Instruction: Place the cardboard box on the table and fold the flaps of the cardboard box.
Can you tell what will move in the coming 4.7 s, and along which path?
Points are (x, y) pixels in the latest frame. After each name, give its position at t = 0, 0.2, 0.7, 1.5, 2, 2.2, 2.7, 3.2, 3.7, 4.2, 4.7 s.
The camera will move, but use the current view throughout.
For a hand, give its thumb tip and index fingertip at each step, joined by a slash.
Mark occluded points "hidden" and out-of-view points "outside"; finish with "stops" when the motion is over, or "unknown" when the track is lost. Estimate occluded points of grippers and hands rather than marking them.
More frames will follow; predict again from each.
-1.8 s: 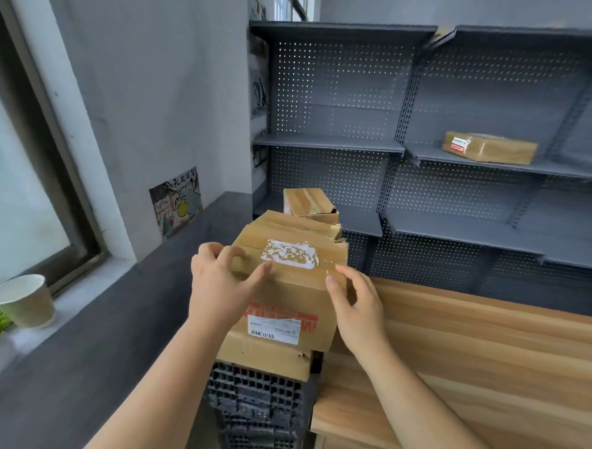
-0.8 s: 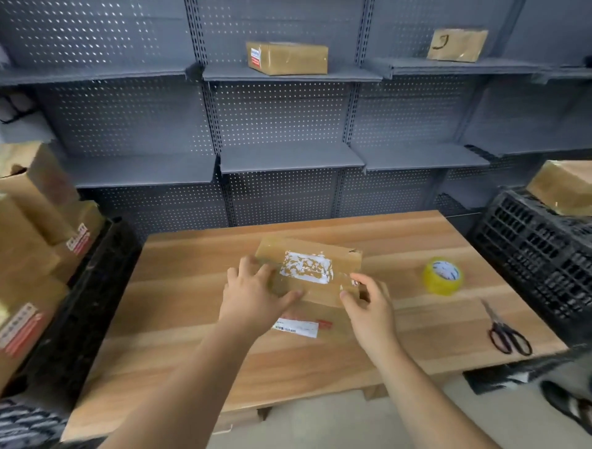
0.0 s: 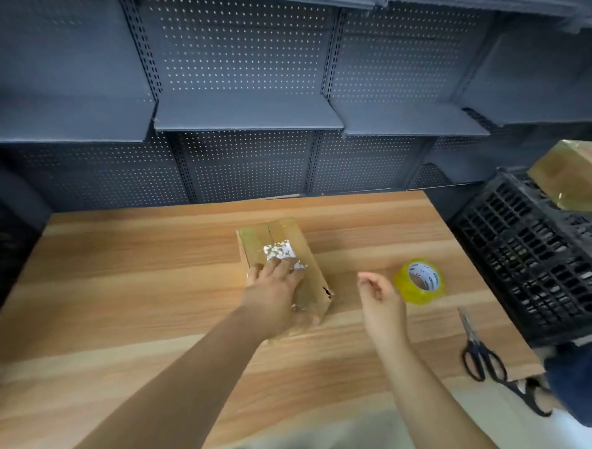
cardboard box with torn white label: (284, 273) (286, 270) (286, 270) (287, 270) (302, 269) (316, 271) (330, 269) (332, 269) (333, 268) (332, 270) (312, 264)
left hand: (319, 317)/(305, 267) (298, 302)/(311, 273) (305, 308)/(307, 280) (316, 294)/(309, 284) (302, 297)/(292, 268) (292, 294)/(273, 294) (293, 287)/(285, 274) (290, 286)/(297, 283) (291, 286)/(299, 281) (294, 296)/(289, 279) (323, 313)/(306, 291)
right hand: (360, 282)/(356, 275) (325, 288)/(321, 276) (321, 288)/(323, 281) (315, 297)/(324, 295) (321, 289)/(314, 277) (312, 300)/(321, 288) (302, 284)/(319, 274) (299, 282)/(315, 271) (296, 283)/(312, 271) (306, 296)/(302, 284) (333, 303)/(323, 287)

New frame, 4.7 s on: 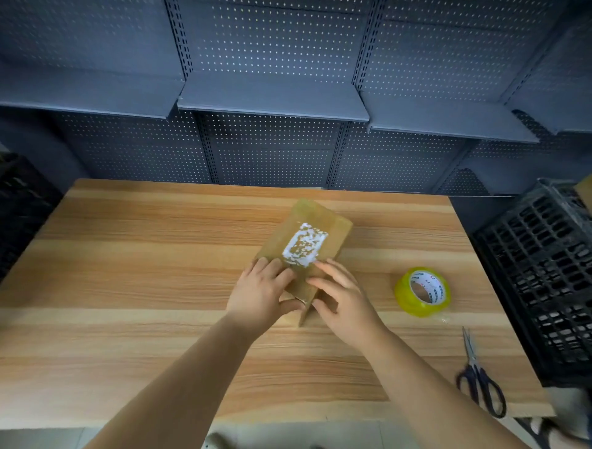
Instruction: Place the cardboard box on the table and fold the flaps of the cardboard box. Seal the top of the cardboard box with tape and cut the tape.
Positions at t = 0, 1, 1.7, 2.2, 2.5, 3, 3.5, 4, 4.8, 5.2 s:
cardboard box with torn white label: (303, 257) (285, 259) (285, 259) (306, 267) stops
yellow tape roll: (423, 291) (423, 291) (423, 291) (423, 291) (423, 291) (423, 292) (416, 318) (395, 347) (325, 390) (339, 379)
left hand: (303, 308)/(288, 283) (309, 296)/(314, 280) (299, 299)/(318, 284) (326, 309)/(335, 272) (418, 319)/(408, 299) (423, 306)/(437, 290) (422, 332)/(414, 333) (398, 356)/(379, 360) (332, 409)/(311, 420) (347, 395)/(330, 405)
right hand: (314, 300)/(306, 281) (325, 301)/(321, 297) (321, 319)/(317, 293) (378, 325)/(378, 306) (435, 333)/(438, 317) (466, 340)/(468, 326) (433, 326)/(438, 301) (425, 335)/(433, 317) (355, 374)/(358, 392) (382, 330)/(379, 346)

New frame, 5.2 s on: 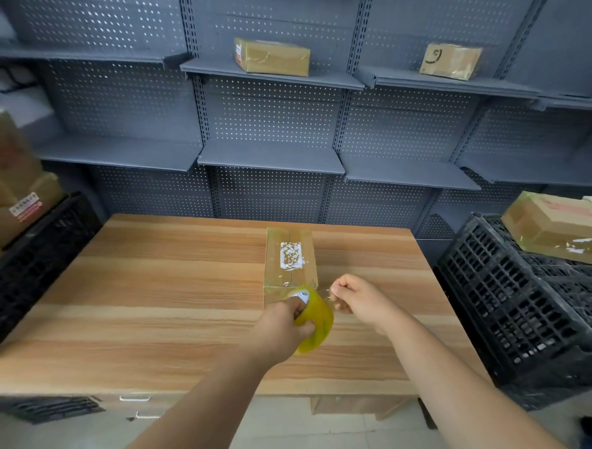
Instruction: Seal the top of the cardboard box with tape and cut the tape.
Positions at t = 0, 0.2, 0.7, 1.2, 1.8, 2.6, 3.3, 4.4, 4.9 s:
yellow tape roll: (307, 319) (312, 319) (320, 319) (312, 327) (309, 335) (322, 342) (311, 337) (306, 326) (305, 329)
left hand: (310, 321)/(298, 322) (313, 318)/(304, 319) (318, 314)/(310, 318) (308, 323)/(303, 326) (305, 330)/(304, 332) (329, 337)/(319, 331) (314, 336)/(309, 328) (311, 311)/(308, 317) (312, 310)/(308, 319)
right hand: (335, 287)/(332, 294) (335, 286)/(332, 291) (332, 294)/(334, 281) (323, 312)/(324, 285) (340, 289)/(334, 295) (334, 300)/(333, 295) (327, 304)/(323, 297) (307, 258)/(302, 261) (303, 258)/(303, 262)

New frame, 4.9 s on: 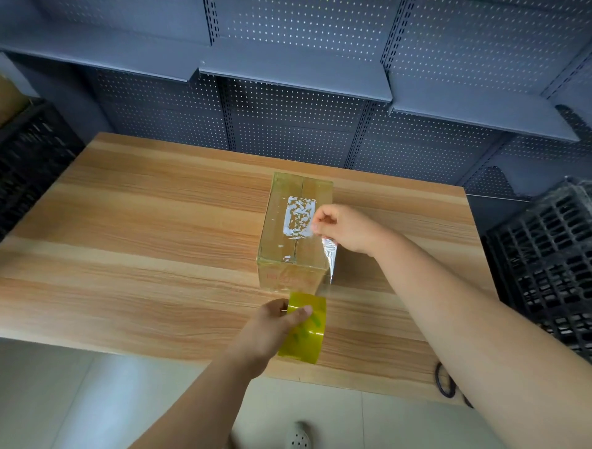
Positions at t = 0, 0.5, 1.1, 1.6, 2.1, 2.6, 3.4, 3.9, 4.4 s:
yellow tape roll: (302, 327) (301, 322) (299, 316) (298, 316) (299, 315) (299, 316) (301, 315) stops
left hand: (314, 305)/(309, 310) (307, 302)/(308, 306) (309, 295)/(307, 298) (307, 295)/(306, 300) (309, 295)/(308, 300) (308, 297)/(307, 301) (307, 296)/(307, 297) (308, 292)/(307, 292) (305, 293)/(305, 293)
right hand: (313, 227)/(313, 232) (318, 247)/(313, 231) (315, 242)/(312, 224) (315, 242)/(312, 225) (316, 242)/(314, 225) (317, 242)/(312, 225) (313, 240)/(308, 225) (312, 239)/(303, 226) (310, 235)/(303, 219)

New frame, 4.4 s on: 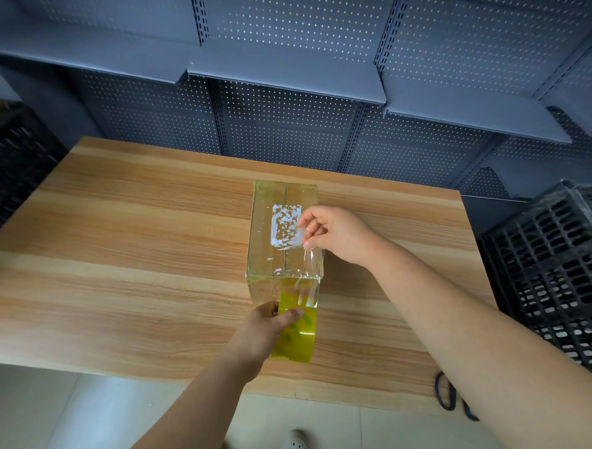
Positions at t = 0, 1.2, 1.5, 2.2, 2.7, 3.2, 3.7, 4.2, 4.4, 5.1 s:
cardboard box with torn white label: (285, 242) (285, 242) (285, 242) (277, 238) (276, 236) (277, 235) stops
yellow tape roll: (295, 327) (283, 342) (280, 342) (281, 339) (274, 329) (273, 325) (273, 324) (274, 323) (275, 323) (279, 318)
left hand: (301, 308)/(301, 307) (295, 319)/(282, 297) (292, 321)/(278, 295) (292, 319)/(277, 284) (287, 309)/(276, 283) (283, 305)/(277, 284) (287, 306)/(277, 287) (290, 304)/(278, 284) (288, 305)/(277, 286) (290, 300)/(277, 275)
right hand: (305, 246)/(298, 230) (299, 255)/(292, 240) (299, 256)/(291, 242) (298, 253)/(291, 238) (297, 246)/(292, 230) (298, 243)/(292, 229) (296, 245)/(305, 209) (283, 256)/(286, 227) (281, 253)/(288, 219) (289, 252)/(290, 225)

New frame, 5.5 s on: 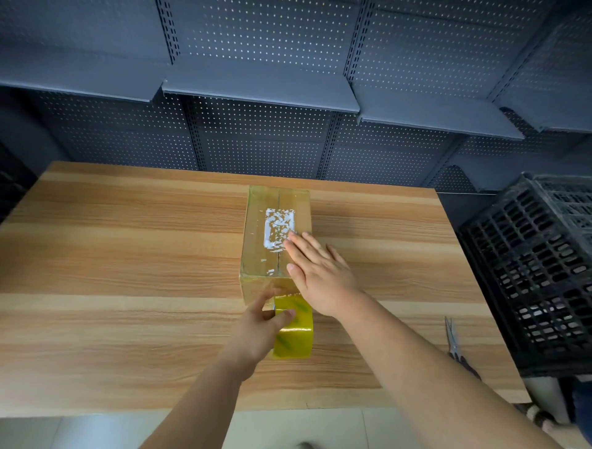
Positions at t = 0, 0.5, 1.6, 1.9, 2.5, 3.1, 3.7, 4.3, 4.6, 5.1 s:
cardboard box with torn white label: (277, 244) (286, 251) stops
yellow tape roll: (292, 327) (289, 338) (290, 342) (291, 339) (289, 345) (288, 347) (281, 357) (289, 349) (300, 357) (350, 351)
dark-handled scissors: (457, 355) (457, 355) (445, 345) (381, 331) (354, 322) (339, 319) (356, 323) (403, 346) (431, 337) (447, 341)
left hand: (294, 311)/(288, 291) (294, 314)/(288, 305) (285, 319)/(285, 314) (286, 317)/(285, 311) (285, 321)/(284, 317) (286, 321)/(283, 317) (284, 329)/(281, 323) (292, 323)/(289, 316) (300, 334)/(297, 325) (346, 356)/(352, 335)
right hand: (292, 262)/(287, 236) (291, 260)/(288, 235) (435, 353)/(438, 363) (372, 354)/(385, 341) (349, 336)/(349, 324) (338, 331)/(343, 321) (349, 344)/(362, 321) (391, 357)/(416, 362) (425, 342)/(435, 347) (357, 344)/(355, 327)

